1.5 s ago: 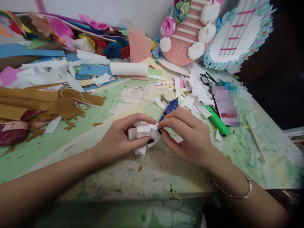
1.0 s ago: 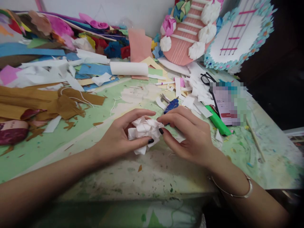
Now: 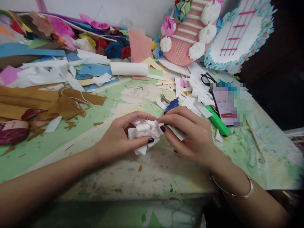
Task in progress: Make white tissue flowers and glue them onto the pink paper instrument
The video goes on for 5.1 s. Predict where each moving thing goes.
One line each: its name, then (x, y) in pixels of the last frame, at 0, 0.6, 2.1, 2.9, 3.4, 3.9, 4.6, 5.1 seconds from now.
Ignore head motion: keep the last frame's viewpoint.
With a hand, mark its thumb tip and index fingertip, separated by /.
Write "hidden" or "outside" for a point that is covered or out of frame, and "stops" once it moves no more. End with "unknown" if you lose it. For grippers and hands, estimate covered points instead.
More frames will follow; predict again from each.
white tissue flower: (144, 134) (142, 127) (143, 135) (143, 136) (144, 134) (137, 122) (137, 124) (138, 124)
blue hot glue gun: (171, 106) (170, 112) (174, 104) (162, 122) (178, 108) (183, 123) (178, 124) (176, 126)
left hand: (153, 137)/(155, 122) (150, 130)/(146, 116) (149, 140)/(150, 124) (152, 140)/(154, 131) (149, 135)/(153, 124) (144, 121)/(142, 109) (146, 123)/(145, 110) (146, 123)/(145, 112)
right hand: (167, 127)/(158, 124) (174, 114)/(181, 117) (157, 128)/(165, 114) (162, 137)/(163, 133) (163, 129)/(164, 120) (168, 139)/(171, 138) (166, 139)/(178, 142) (165, 141)/(177, 144)

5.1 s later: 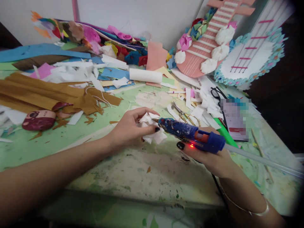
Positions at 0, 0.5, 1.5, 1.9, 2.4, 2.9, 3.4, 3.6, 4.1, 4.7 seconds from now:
white tissue flower: (152, 127) (152, 127) (151, 125) (150, 125) (147, 123) (158, 130) (162, 134) (162, 135) (160, 133) (153, 122)
blue hot glue gun: (191, 134) (193, 132) (195, 130) (199, 131) (202, 128) (193, 120) (184, 124) (187, 127) (187, 133) (202, 124)
left hand: (161, 128)/(159, 117) (161, 127)/(158, 116) (159, 126)/(158, 114) (152, 110)/(157, 112) (150, 109)/(153, 110) (165, 135)/(162, 120) (169, 140)/(166, 124) (169, 141)/(168, 125) (167, 135)/(167, 123) (155, 123)/(155, 111)
right hand: (179, 146)/(190, 151) (181, 146)/(192, 150) (183, 142)/(197, 148) (185, 142)/(199, 149) (187, 139)/(201, 148) (174, 131)/(179, 125) (176, 133)/(177, 128) (175, 135)/(178, 131) (175, 138)/(175, 131) (184, 130)/(188, 131)

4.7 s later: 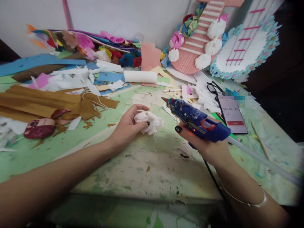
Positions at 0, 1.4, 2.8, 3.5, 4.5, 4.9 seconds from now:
white tissue flower: (149, 122) (157, 130) (156, 129) (155, 142) (155, 140) (153, 138)
blue hot glue gun: (196, 120) (177, 114) (177, 114) (177, 114) (176, 121) (175, 122)
left hand: (151, 123)/(150, 111) (165, 135)/(163, 123) (162, 144)/(163, 118) (159, 132)/(160, 126) (152, 129)/(157, 126) (141, 125)/(145, 123)
right hand: (178, 127)/(183, 128) (170, 129)/(170, 130) (170, 129)/(164, 128) (167, 130)/(161, 127) (173, 128)/(176, 126) (179, 132)/(182, 124)

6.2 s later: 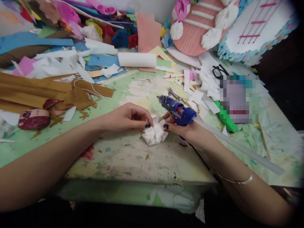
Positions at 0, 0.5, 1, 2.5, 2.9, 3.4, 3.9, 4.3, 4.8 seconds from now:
blue hot glue gun: (177, 110) (215, 100) (190, 121) (191, 123) (190, 123) (189, 121) (194, 106) (183, 112) (189, 104)
right hand: (164, 125)/(166, 118) (191, 111)/(194, 113) (180, 136)/(177, 134) (182, 139)/(179, 136) (182, 139)/(182, 137) (179, 136)/(181, 137) (186, 124)/(196, 116) (184, 128)/(188, 111) (169, 144)/(163, 133)

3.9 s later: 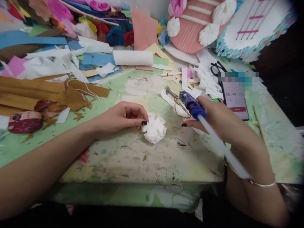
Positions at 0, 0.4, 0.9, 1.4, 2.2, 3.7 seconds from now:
white tissue flower: (154, 129) (155, 129) (155, 130) (142, 128) (157, 127) (159, 129)
blue hot glue gun: (191, 105) (181, 111) (186, 103) stops
left hand: (146, 122)/(147, 124) (146, 122)/(146, 124) (146, 124)/(146, 125) (136, 119)/(133, 117) (140, 125)/(140, 121) (154, 125)/(153, 123)
right hand: (184, 123)/(194, 115) (182, 127)/(185, 109) (166, 144)/(161, 133) (165, 124)/(168, 127) (174, 124)/(158, 111) (160, 131)/(152, 115)

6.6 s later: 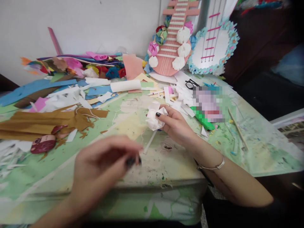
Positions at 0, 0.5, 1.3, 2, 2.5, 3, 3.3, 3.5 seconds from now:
white tissue flower: (155, 118) (152, 120) (152, 121) (146, 128) (142, 124) (143, 127) stops
right hand: (155, 114)/(156, 110) (153, 117)/(152, 113) (152, 118)/(151, 115) (146, 127)/(144, 118) (148, 125)/(139, 116) (152, 123)/(147, 118) (153, 121)/(149, 122) (155, 121)/(149, 118)

